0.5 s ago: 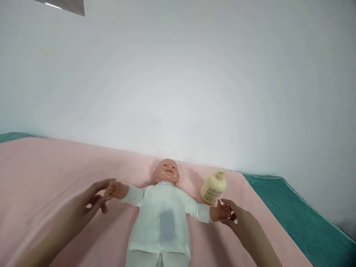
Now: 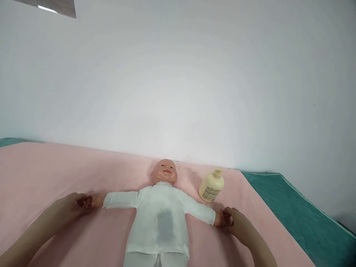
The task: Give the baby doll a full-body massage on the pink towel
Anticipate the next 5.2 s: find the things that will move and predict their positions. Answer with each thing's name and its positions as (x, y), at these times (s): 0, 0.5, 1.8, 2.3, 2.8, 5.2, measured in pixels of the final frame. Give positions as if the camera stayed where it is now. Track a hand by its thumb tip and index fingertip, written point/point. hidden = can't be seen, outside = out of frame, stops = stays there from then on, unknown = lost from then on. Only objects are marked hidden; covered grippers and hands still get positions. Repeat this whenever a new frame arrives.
right hand: (230, 227)/(223, 218) (210, 210)/(207, 193) (228, 220)/(220, 210) (232, 227)/(223, 221) (205, 220)/(199, 207) (175, 238)/(168, 221)

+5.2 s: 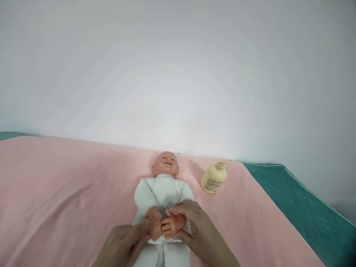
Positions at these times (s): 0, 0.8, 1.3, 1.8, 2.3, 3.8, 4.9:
left hand: (148, 234)/(160, 216) (113, 204)/(113, 188) unknown
right hand: (177, 229)/(171, 213) (211, 208)/(204, 195) (229, 212)/(226, 211) (214, 207)/(210, 193) (168, 234)/(161, 222) (229, 210)/(225, 206) (187, 167)/(183, 172)

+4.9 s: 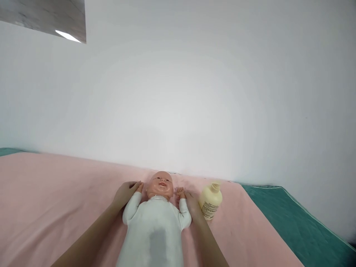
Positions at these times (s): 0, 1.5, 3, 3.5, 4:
baby doll in white outfit: (154, 237) (153, 246) stops
right hand: (182, 188)/(178, 193) (210, 235)/(204, 219) (189, 208)/(189, 198) outside/(183, 251) (195, 244)/(194, 226)

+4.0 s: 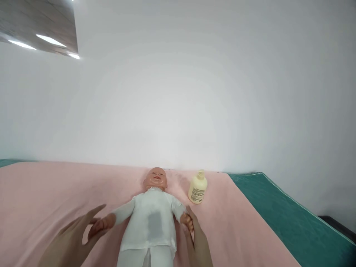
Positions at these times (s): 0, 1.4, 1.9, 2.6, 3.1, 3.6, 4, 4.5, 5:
left hand: (101, 222)/(102, 205) (129, 190)/(126, 185) unknown
right hand: (184, 216)/(184, 205) (180, 194)/(180, 184) (180, 244)/(183, 232) (191, 205)/(190, 197) (177, 176)/(172, 181) (177, 179)/(175, 177) (188, 203)/(193, 189) (192, 239)/(193, 230) (207, 204)/(206, 210)

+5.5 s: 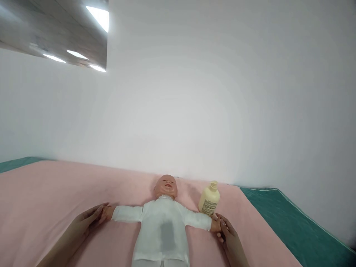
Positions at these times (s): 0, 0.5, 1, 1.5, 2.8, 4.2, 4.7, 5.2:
baby doll in white outfit: (163, 233) (163, 233) (163, 233) (162, 232) (158, 256) (158, 254) (159, 255) (159, 257)
left hand: (106, 204)/(110, 204) (107, 208)/(108, 206) (106, 209)/(109, 204) (104, 207)/(107, 205) (93, 233)/(95, 230) (95, 232)/(96, 220) (94, 229)/(96, 223) (95, 236)/(96, 223)
right hand: (182, 188)/(183, 186) (157, 182)/(159, 181) (156, 181)/(158, 179) (221, 216)/(217, 221) (221, 246)/(217, 247) (220, 248)/(218, 242) (222, 247)/(218, 251) (221, 248)/(219, 243)

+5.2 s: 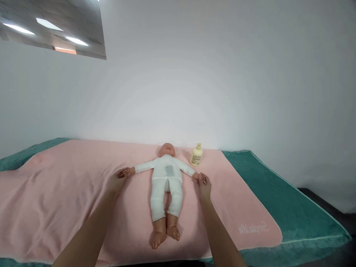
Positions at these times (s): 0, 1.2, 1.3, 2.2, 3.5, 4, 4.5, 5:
right hand: (200, 174)/(200, 174) (201, 174)/(201, 174) (201, 174)/(201, 174) (199, 175)/(201, 171) (190, 167)/(190, 161) (201, 175)/(200, 180) (200, 174)/(200, 181) (181, 169)/(179, 163)

